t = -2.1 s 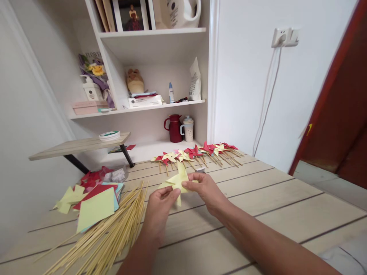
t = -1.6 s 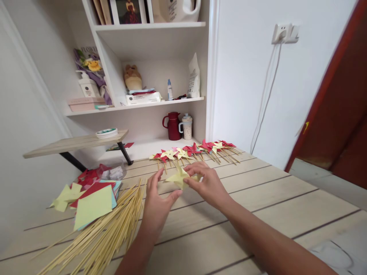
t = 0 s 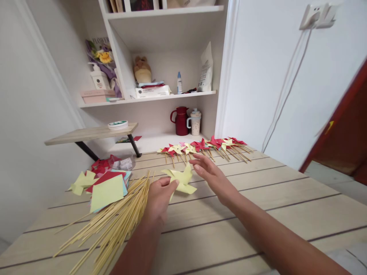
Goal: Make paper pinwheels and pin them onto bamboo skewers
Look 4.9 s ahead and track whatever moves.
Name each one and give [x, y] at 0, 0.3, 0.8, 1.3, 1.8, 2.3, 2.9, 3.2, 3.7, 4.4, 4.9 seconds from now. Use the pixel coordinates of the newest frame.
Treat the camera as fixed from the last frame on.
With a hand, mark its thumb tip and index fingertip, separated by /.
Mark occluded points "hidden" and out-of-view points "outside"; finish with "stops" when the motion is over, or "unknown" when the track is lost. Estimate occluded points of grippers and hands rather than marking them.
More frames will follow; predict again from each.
yellow paper pinwheel: [181, 181] [177, 177] [180, 178] [189, 185] [188, 188] [181, 182] [181, 175] [179, 173] [182, 174] [181, 174] [178, 174]
left hand: [180, 180]/[179, 179] [178, 178]/[177, 176] [183, 180]/[181, 179] [183, 185]/[182, 177] [186, 189]/[186, 187] [180, 182]/[178, 182] [181, 173]/[176, 173] [178, 171]/[178, 170] [183, 174]/[181, 173] [181, 174]/[180, 174] [179, 173]/[179, 173]
right hand: [193, 168]/[192, 156] [184, 183]/[181, 171] [183, 182]/[187, 185] [194, 187]/[195, 189] [193, 189]/[194, 191] [198, 168]/[196, 164] [219, 147]/[214, 151] [214, 161]/[215, 164] [211, 169]/[208, 170] [209, 165]/[208, 168] [205, 183]/[204, 186]

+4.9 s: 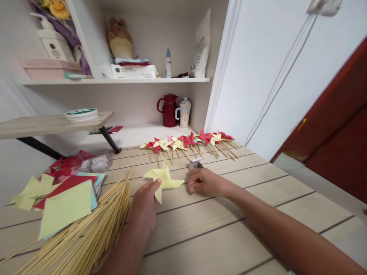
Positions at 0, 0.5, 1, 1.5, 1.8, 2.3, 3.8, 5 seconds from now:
right hand: [193, 188]/[192, 192] [189, 184]/[189, 189] [193, 187]/[191, 189] [191, 186]/[190, 188] [190, 183]/[188, 185] [188, 183]/[185, 185] [188, 186]/[185, 186] [189, 189]/[188, 189]

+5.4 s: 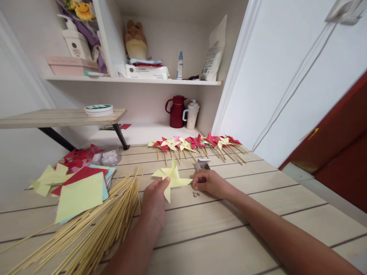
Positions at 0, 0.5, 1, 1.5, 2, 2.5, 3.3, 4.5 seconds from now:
yellow paper pinwheel: [171, 177] [171, 177] [172, 179] [174, 177] [181, 176] [183, 176] [185, 176] [186, 177]
single metal thumbtack: [194, 185] [193, 183] [196, 175] [188, 186] [186, 185] [186, 185] stops
left hand: [174, 177]/[172, 178] [172, 178]/[170, 178] [173, 179]/[171, 185] [174, 179]/[172, 183] [179, 180]/[177, 185] [181, 181]/[179, 187] [182, 182]/[181, 185] [186, 180]/[185, 181]
right hand: [196, 188]/[195, 189] [196, 185]/[195, 186] [196, 176]/[198, 177] [188, 184]/[189, 187] [186, 185]/[187, 188] [187, 184]/[189, 189] [188, 182]/[189, 188] [188, 182]/[190, 185]

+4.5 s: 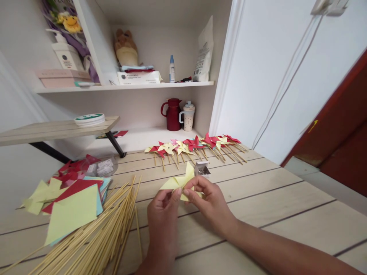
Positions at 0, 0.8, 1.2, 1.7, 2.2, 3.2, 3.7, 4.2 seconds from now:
yellow paper pinwheel: [182, 184] [186, 184] [187, 185] [188, 186] [189, 187] [192, 192] [194, 195] [192, 198]
left hand: [182, 188]/[181, 188] [189, 191]/[184, 182] [186, 189]/[184, 184] [185, 189]/[185, 185] [185, 193]/[186, 187] [182, 196]/[189, 189] [179, 196]/[189, 194] [181, 201]/[194, 199]
right hand: [184, 190]/[186, 193] [188, 188]/[189, 191] [188, 189]/[189, 191] [188, 189]/[190, 191] [189, 191]/[192, 188] [186, 195]/[188, 182] [194, 194]/[192, 189] [197, 192]/[192, 186]

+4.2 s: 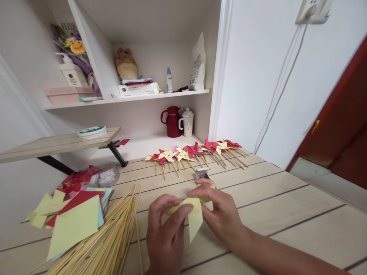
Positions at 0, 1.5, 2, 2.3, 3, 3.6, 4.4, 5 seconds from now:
yellow paper pinwheel: [191, 208] [186, 199] [193, 205] [194, 207] [197, 212] [198, 215] [184, 195] [186, 201]
left hand: [180, 211]/[192, 208] [183, 197]/[180, 194] [179, 210]/[189, 205] [178, 212]/[191, 207] [177, 212]/[190, 209] [181, 209]/[192, 210] [179, 195]/[178, 192] [177, 202]/[180, 193]
right hand: [196, 201]/[190, 195] [187, 195]/[191, 194] [195, 198]/[192, 201] [198, 200]/[197, 207] [202, 200]/[192, 201] [203, 202]/[195, 208] [188, 197]/[189, 186] [195, 194]/[194, 199]

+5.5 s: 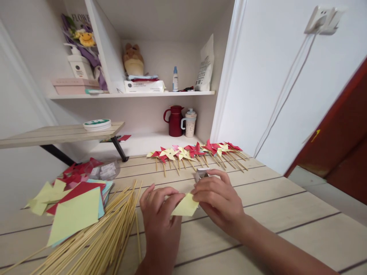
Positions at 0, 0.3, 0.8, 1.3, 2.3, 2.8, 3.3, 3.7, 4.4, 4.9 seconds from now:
yellow paper pinwheel: [188, 203] [193, 200] [194, 204] [195, 201] [193, 206] [193, 197] [196, 182] [191, 187] [192, 192] [192, 196]
stack of colored paper squares: [75, 214] [75, 214] [75, 214] [75, 214] [75, 214] [75, 214] [75, 214] [75, 214] [81, 204] [82, 198]
left hand: [175, 201]/[185, 198] [176, 202]/[186, 198] [178, 204]/[190, 201] [179, 201]/[188, 200] [177, 205]/[189, 201] [180, 200]/[186, 199] [170, 190]/[166, 176] [115, 192]/[115, 185] [84, 231]/[107, 201] [78, 212]/[94, 192]
right hand: [200, 196]/[193, 201] [195, 197]/[198, 186] [198, 194]/[194, 199] [196, 194]/[193, 198] [197, 196]/[192, 201] [192, 193]/[191, 199] [197, 181]/[199, 182] [193, 187]/[196, 186] [193, 191]/[196, 191] [192, 194]/[194, 195]

